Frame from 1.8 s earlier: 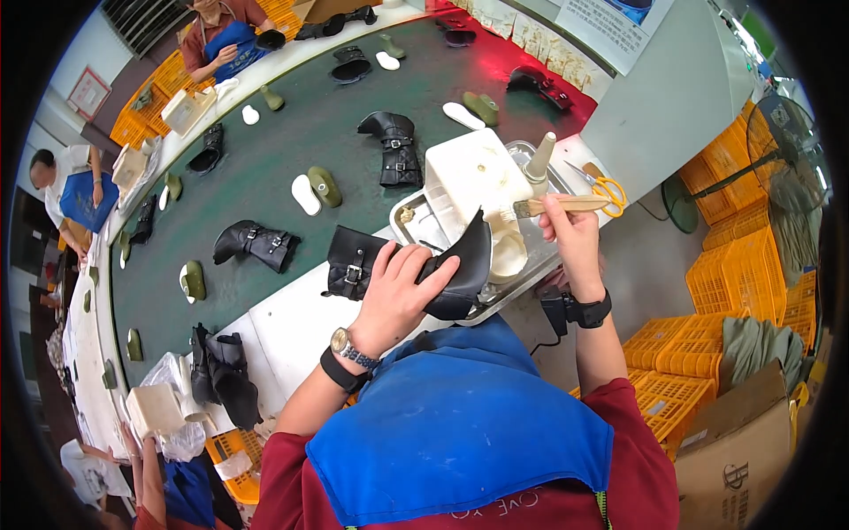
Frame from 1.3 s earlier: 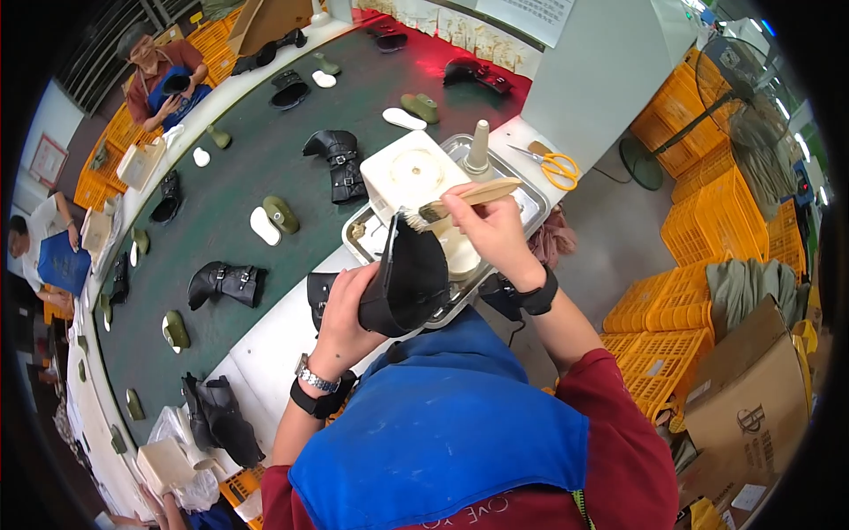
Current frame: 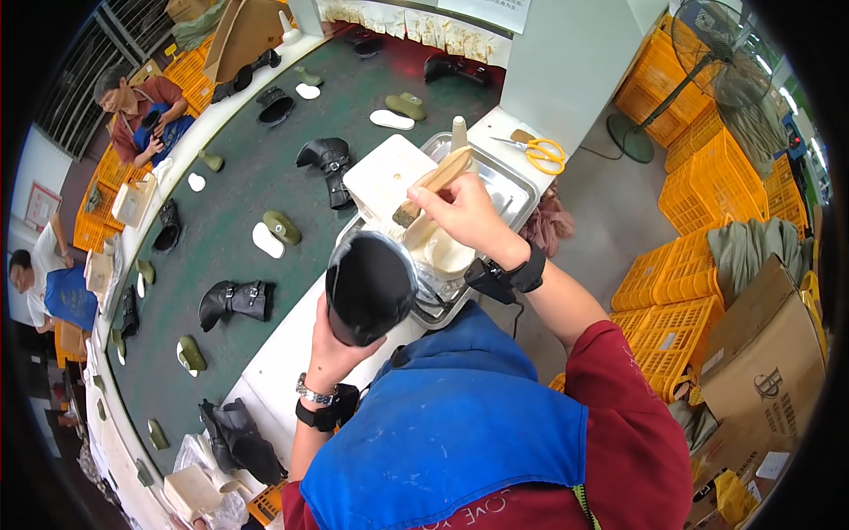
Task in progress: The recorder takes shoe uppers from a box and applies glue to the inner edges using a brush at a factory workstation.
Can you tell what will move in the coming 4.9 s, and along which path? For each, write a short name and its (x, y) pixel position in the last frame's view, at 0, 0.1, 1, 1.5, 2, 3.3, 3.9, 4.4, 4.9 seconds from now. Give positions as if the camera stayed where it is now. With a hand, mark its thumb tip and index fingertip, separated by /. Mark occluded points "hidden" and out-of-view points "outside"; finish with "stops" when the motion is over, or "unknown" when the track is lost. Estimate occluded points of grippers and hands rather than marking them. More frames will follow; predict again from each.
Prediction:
wooden-handled glue brush: (432, 187) (438, 190) (422, 248) (482, 219) (472, 217) (495, 212) (564, 184) (403, 218) (390, 222)
black buckled boot upper: (367, 289) (359, 282) (329, 285) (323, 330) (301, 367) (214, 352) (301, 269) (347, 286) (351, 281)
left hand: (382, 339)/(339, 281) (378, 324)/(328, 277) (358, 308)/(314, 278) (319, 331)/(303, 315) (306, 379)/(297, 345) (193, 366)/(197, 310) (329, 287)/(307, 255) (375, 309)/(354, 267) (353, 277)/(314, 241)
right hand: (412, 196)/(412, 202) (415, 199)/(415, 205) (406, 257)/(404, 253) (474, 220)/(481, 232) (462, 221)/(468, 227) (488, 220)/(495, 223) (567, 174)/(554, 179) (382, 224)/(382, 222) (374, 236)/(391, 235)

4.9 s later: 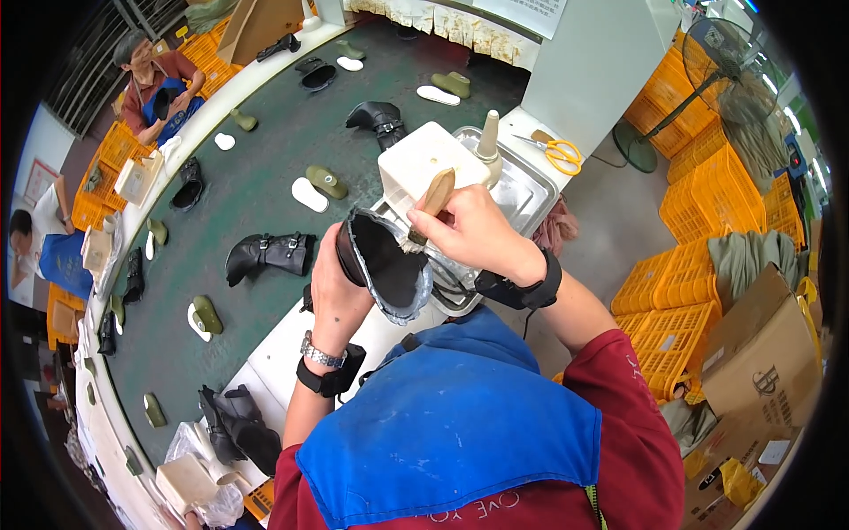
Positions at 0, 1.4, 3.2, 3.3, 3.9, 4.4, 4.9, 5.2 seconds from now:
wooden-handled glue brush: (430, 209) (422, 192) (389, 228) (379, 229) (392, 240) (379, 247) (360, 297) (319, 305)
black buckled boot upper: (379, 269) (371, 285) (181, 349) (193, 343) (187, 332) stops
black buckled boot upper: (260, 444) (260, 444) (260, 444) (260, 444) (260, 444) (260, 444) (245, 441) (226, 460)
left hand: (383, 265)/(345, 225) (397, 315)/(396, 272) (190, 356)/(187, 354) (202, 350)/(198, 348) (164, 341)/(154, 338) (246, 423)/(228, 431) (260, 457)/(250, 453) (230, 471)/(217, 465)
right hand: (414, 222)/(428, 223) (400, 205)/(401, 206) (377, 228)/(379, 239) (370, 226)/(372, 238) (379, 244)/(374, 239) (373, 248)/(365, 235) (352, 301)/(342, 287) (311, 324)/(305, 309)

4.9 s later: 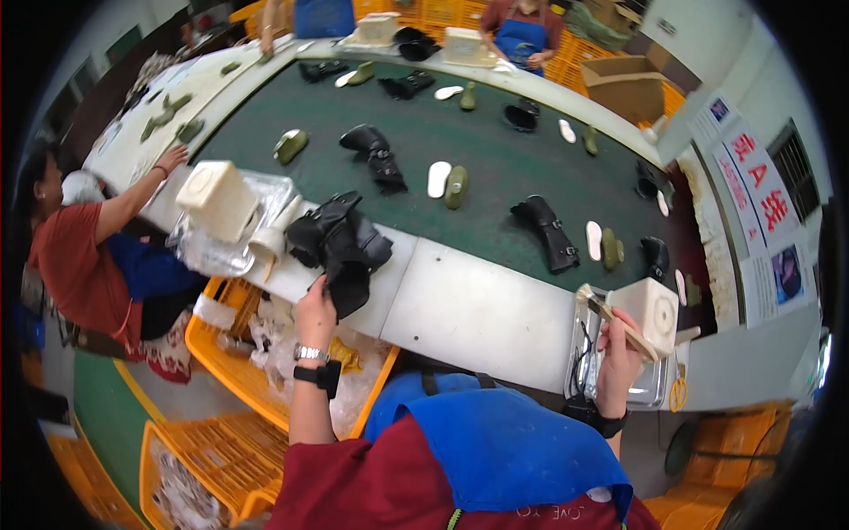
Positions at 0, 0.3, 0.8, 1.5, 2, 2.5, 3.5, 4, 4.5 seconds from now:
wooden-handled glue brush: (621, 326) (609, 303) (560, 302) (543, 289) (615, 298) (659, 393) (690, 380) (687, 379) (680, 366)
black buckled boot upper: (345, 269) (384, 266) (501, 333) (474, 272) (466, 245) (608, 280) (627, 368) (634, 372) (630, 355)
left hand: (326, 291)/(323, 277) (350, 272)/(348, 254) (483, 295)/(486, 246) (485, 300)/(456, 237) (481, 282)/(455, 237) (583, 312)/(585, 288) (602, 359)/(600, 361) (610, 374)/(609, 359) (596, 375)/(612, 327)
right hand: (618, 323)/(615, 310) (593, 303)/(595, 293) (533, 317)/(546, 307) (519, 273)/(527, 264) (613, 293)/(609, 276) (652, 385)/(650, 383) (689, 374)/(680, 372) (677, 374)/(677, 370) (674, 360)/(672, 360)

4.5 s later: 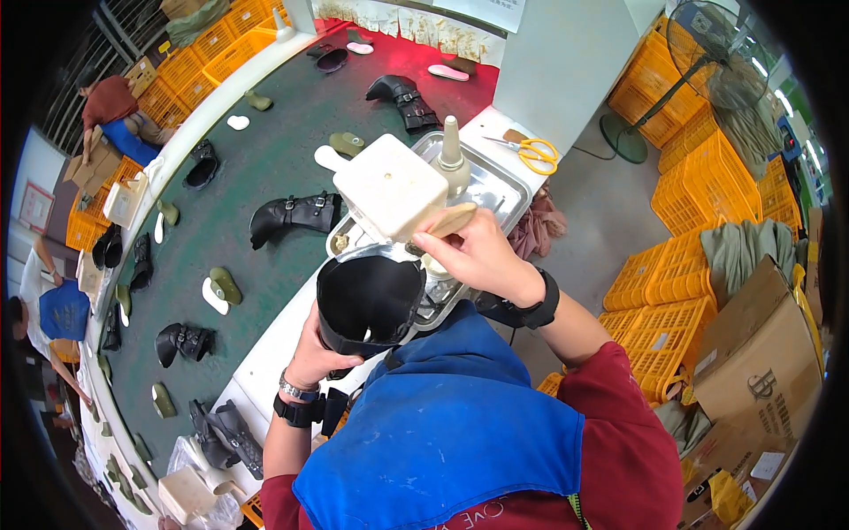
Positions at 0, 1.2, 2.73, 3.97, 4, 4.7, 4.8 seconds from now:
wooden-handled glue brush: (440, 229) (417, 220) (496, 187) (492, 171) (497, 168) hidden hidden
black buckled boot upper: (367, 307) (351, 312) (311, 268) (314, 293) (317, 292) (297, 309) (313, 289)
left hand: (363, 363)/(346, 284) (367, 348)/(311, 292) (347, 305)/(272, 261) (354, 308)/(272, 275) (359, 308)/(275, 274) (338, 310)/(253, 304) (350, 301)/(266, 283)
right hand: (419, 242)/(421, 238) (402, 233)/(399, 233) (495, 179)/(482, 186) (486, 156)/(490, 174) (489, 157)/(492, 174) (368, 168)/(374, 181) (414, 165)/(418, 179)

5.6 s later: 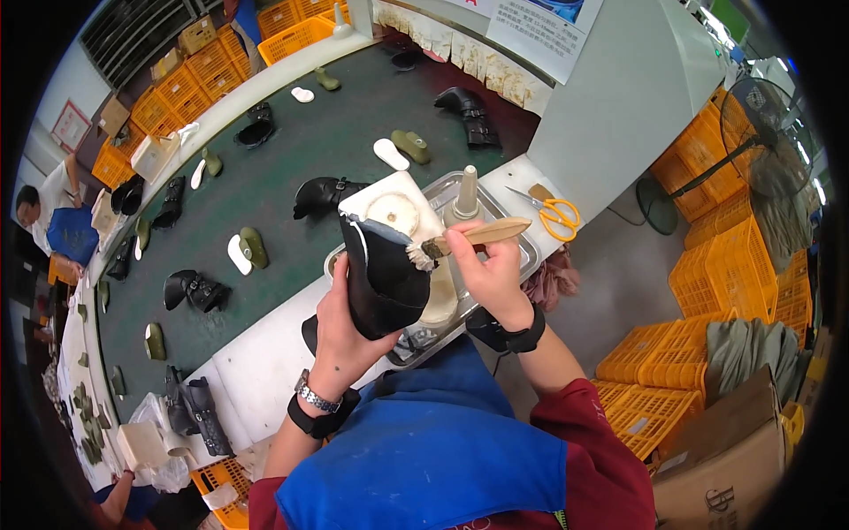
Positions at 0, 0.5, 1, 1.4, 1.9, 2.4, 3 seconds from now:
wooden-handled glue brush: (471, 237) (439, 244) (433, 261) (440, 259) (524, 195) (406, 291) (373, 337)
black buckled boot upper: (377, 282) (344, 273) (336, 277) (330, 275) (340, 322) (374, 374) (353, 393)
left hand: (398, 325)/(347, 253) (363, 312)/(318, 258) (341, 303)/(314, 273) (348, 309)/(305, 269) (315, 364)/(356, 304) (319, 388)/(400, 372) (297, 399)/(385, 386)
right hand: (446, 237)/(447, 237) (422, 249)/(422, 250) (408, 276)/(408, 280) (417, 263)/(415, 260) (523, 186)/(508, 189) (377, 319)/(371, 307) (343, 360)/(343, 347)

